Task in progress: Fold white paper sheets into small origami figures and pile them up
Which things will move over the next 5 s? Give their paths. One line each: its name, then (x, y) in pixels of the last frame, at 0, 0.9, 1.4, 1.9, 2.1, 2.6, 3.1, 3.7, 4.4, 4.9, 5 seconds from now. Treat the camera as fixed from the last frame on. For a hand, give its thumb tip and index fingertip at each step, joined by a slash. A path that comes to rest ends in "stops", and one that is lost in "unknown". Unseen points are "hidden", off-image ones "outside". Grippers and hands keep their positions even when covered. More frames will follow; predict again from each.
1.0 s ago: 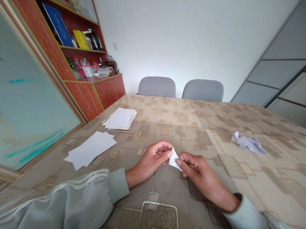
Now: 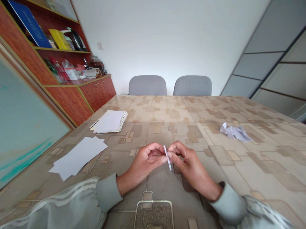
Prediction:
white origami paper boat: (167, 158) (166, 152) (162, 152) (165, 155) (164, 156) (168, 163) (163, 157) (163, 158) (166, 156) stops
left hand: (168, 158)/(166, 154) (166, 155)/(162, 151) (160, 156)/(164, 144) (163, 157)/(168, 141) (164, 155)/(163, 149) (168, 161)/(167, 159) (164, 154)/(160, 154) (162, 154)/(162, 157) (168, 157)/(160, 152) (168, 155)/(161, 158) (169, 155)/(162, 159)
right hand: (168, 153)/(170, 159) (169, 153)/(168, 152) (169, 157)/(165, 156) (167, 151)/(169, 149) (170, 149)/(170, 149) (169, 156)/(167, 157) (173, 151)/(174, 155) (166, 159)/(167, 154) (167, 155)/(168, 158) (167, 154)/(169, 155) (168, 153)/(170, 157)

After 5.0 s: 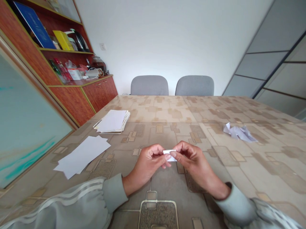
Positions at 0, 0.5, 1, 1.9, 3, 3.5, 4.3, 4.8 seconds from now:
white origami paper boat: (170, 155) (172, 158) (172, 161) (169, 159) (172, 155) (171, 157) (171, 147) (173, 152)
left hand: (172, 155)/(166, 158) (175, 159)/(169, 164) (172, 154)/(169, 159) (169, 154)/(167, 159) (171, 156)/(168, 159) (170, 157)/(169, 157) (162, 145)/(162, 146) (163, 146)/(160, 149)
right hand: (171, 152)/(173, 156) (173, 151)/(176, 159) (172, 152)/(175, 160) (173, 152)/(176, 159) (176, 148)/(178, 155) (173, 152)/(174, 158) (181, 143)/(183, 148) (172, 157)/(174, 151)

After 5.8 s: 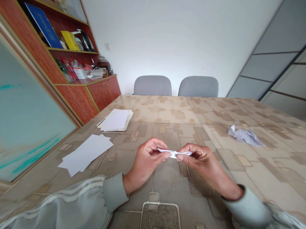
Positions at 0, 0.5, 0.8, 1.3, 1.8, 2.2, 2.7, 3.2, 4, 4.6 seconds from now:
white origami paper boat: (174, 153) (173, 149) (174, 150) (229, 131) (231, 131) (228, 130) stops
white paper sheet: (116, 120) (116, 120) (116, 120) (116, 120) (116, 120) (117, 117) (116, 116) (119, 118) (170, 162) (169, 159)
left hand: (172, 153)/(165, 150) (166, 144)/(166, 143) (167, 143)/(167, 143) (136, 120)/(138, 117) (116, 127)/(117, 125) (115, 120)/(110, 122) (109, 113)/(110, 108) (117, 124)/(119, 126) (170, 184)/(168, 190) (158, 168)/(164, 147)
right hand: (178, 155)/(178, 159) (183, 150)/(177, 152) (183, 150)/(179, 153) (230, 134)/(229, 133) (241, 135)/(248, 133) (234, 130)/(232, 126) (219, 133)/(213, 131) (211, 134)/(206, 133) (184, 182)/(179, 179) (176, 159)/(178, 163)

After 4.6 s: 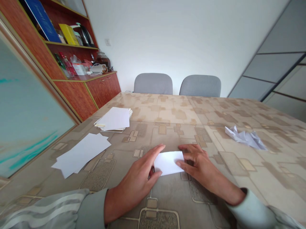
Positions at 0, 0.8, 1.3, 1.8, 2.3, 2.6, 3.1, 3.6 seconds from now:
white paper sheet: (169, 163) (169, 159) (169, 161) (169, 162) (170, 159) (169, 161) (167, 172) (166, 164)
left hand: (157, 170)/(164, 148) (174, 225)/(177, 176) (174, 224)/(175, 175) (155, 217)/(164, 175) (164, 171)/(165, 173) (163, 165)/(167, 165) (162, 176)/(160, 179) (157, 165)/(158, 162)
right hand: (176, 161)/(178, 166) (178, 160)/(183, 165) (179, 158)/(176, 155) (192, 180)/(187, 186) (174, 171)/(175, 175) (176, 164)/(174, 171) (182, 174)/(172, 175) (172, 165)/(177, 171)

